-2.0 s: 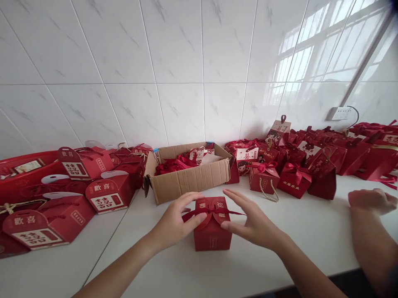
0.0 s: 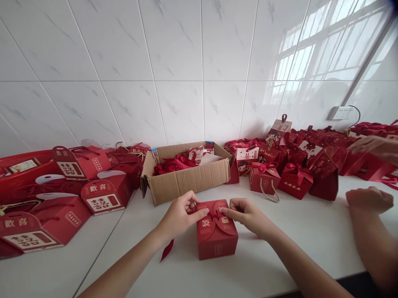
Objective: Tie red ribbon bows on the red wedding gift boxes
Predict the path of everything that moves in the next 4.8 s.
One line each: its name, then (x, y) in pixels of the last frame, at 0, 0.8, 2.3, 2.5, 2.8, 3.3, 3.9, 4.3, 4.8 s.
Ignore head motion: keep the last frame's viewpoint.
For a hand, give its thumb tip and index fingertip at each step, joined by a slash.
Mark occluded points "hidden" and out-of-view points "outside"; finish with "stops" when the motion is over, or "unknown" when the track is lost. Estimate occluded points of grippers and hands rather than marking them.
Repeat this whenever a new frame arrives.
red gift box with rounded printed flaps: (216, 230) (215, 231) (218, 238) (215, 242) (213, 240) (211, 243) (212, 234) (212, 233) (213, 239)
red satin ribbon: (215, 214) (215, 216) (207, 209) (206, 208) (213, 201) (209, 207) (209, 208) stops
left hand: (209, 209)/(198, 208) (207, 210)/(200, 206) (198, 203)/(187, 216) (209, 196)/(205, 209) (206, 194)/(211, 183) (211, 212)/(210, 215) (207, 213)/(206, 217) (204, 213)/(206, 217) (207, 216)/(207, 210)
right hand: (222, 207)/(238, 214) (238, 214)/(240, 219) (213, 209)/(213, 213) (212, 215)/(208, 220) (209, 208)/(212, 226) (212, 210)/(217, 205) (213, 217)/(201, 212) (213, 215)/(202, 213) (214, 215)/(208, 214)

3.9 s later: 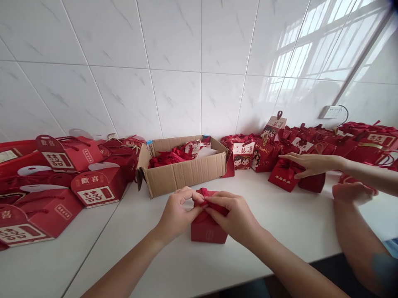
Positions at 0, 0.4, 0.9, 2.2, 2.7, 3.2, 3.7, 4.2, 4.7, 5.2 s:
red gift box with rounded printed flaps: (210, 223) (210, 222) (212, 227) (208, 235) stops
red satin ribbon: (206, 199) (206, 199) (207, 202) (212, 210) (217, 215) (216, 217) (214, 217) (214, 218) stops
left hand: (204, 204)/(203, 208) (201, 204)/(203, 208) (204, 207)/(204, 202) (206, 210)/(208, 211) (208, 210)/(211, 211) (200, 211)/(204, 215) (203, 211)/(204, 218) (208, 219)/(205, 219) (211, 218)/(211, 220) (212, 224)/(204, 217)
right hand: (210, 208)/(198, 203) (210, 205)/(200, 204) (211, 206)/(205, 205) (218, 210)/(213, 214) (216, 203)/(216, 202) (229, 209)/(209, 216) (226, 213)/(208, 223) stops

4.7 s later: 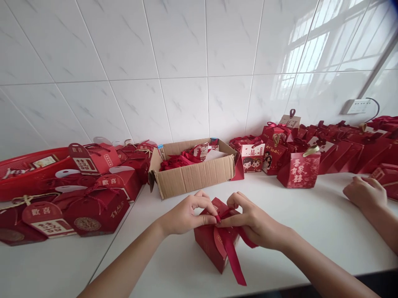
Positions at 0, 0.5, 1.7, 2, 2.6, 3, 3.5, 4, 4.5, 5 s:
left hand: (218, 221)/(217, 223) (218, 226)/(211, 219) (218, 218)/(208, 224) (220, 214)/(209, 225) (224, 215)/(209, 221) (225, 220)/(219, 217) (227, 218)/(217, 221) (226, 219)/(210, 226) (226, 219)/(219, 222) (226, 222)/(221, 224)
right hand: (234, 218)/(214, 228) (233, 218)/(213, 226) (231, 230)/(209, 232) (231, 230)/(209, 230) (236, 209)/(240, 214) (233, 212)/(238, 215) (226, 206)/(241, 217) (233, 203)/(246, 216) (240, 210)/(238, 212) (233, 221)/(239, 223)

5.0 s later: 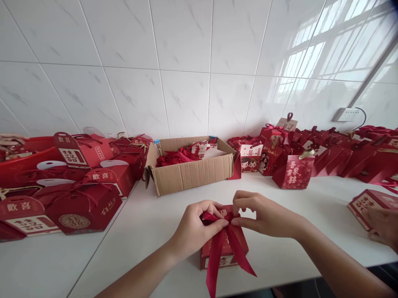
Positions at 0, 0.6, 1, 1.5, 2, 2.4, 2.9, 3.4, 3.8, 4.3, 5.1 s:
left hand: (227, 221)/(222, 223) (227, 221)/(214, 226) (227, 220)/(215, 224) (227, 223)/(209, 226) (230, 226)/(212, 228) (227, 220)/(219, 224) (226, 218)/(208, 225) (225, 221)/(204, 224) (222, 226)/(203, 225) (226, 227)/(203, 225) (222, 219)/(207, 224)
right hand: (234, 221)/(239, 222) (231, 210)/(248, 217) (238, 223)/(242, 221) (231, 213)/(240, 216) (231, 228)/(233, 216) (225, 217)/(231, 214) (220, 218)/(239, 221) (225, 209)/(236, 220) (223, 218)/(239, 226) (236, 239)/(245, 229) (231, 220)/(235, 210)

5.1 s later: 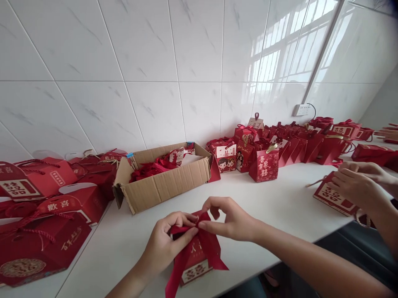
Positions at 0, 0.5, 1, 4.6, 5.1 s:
red gift box with rounded printed flaps: (195, 250) (202, 251) (236, 171) stops
red satin ribbon: (197, 228) (200, 234) (246, 165) stops
red gift box with cord handle and gold lettering: (37, 247) (37, 247) (37, 247) hidden (201, 211)
left hand: (196, 228)/(181, 237) (194, 230)/(180, 245) (192, 221)/(188, 205) unknown
right hand: (202, 228)/(207, 216) (220, 282)/(212, 211) (247, 216)/(258, 194) unknown

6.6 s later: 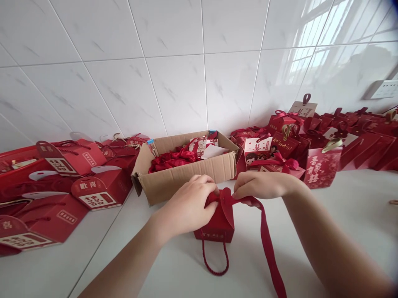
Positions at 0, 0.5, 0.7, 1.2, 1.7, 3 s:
red satin ribbon: (262, 222) (244, 226) (242, 225) (238, 222) (234, 219) (197, 192)
left hand: (219, 202)/(221, 203) (213, 190)/(211, 198) (209, 185)/(209, 194) (206, 208)/(192, 209) (201, 193)/(202, 186) (128, 146)/(124, 150)
right hand: (237, 199)/(251, 208) (231, 188)/(231, 190) (218, 187)/(214, 192) unknown

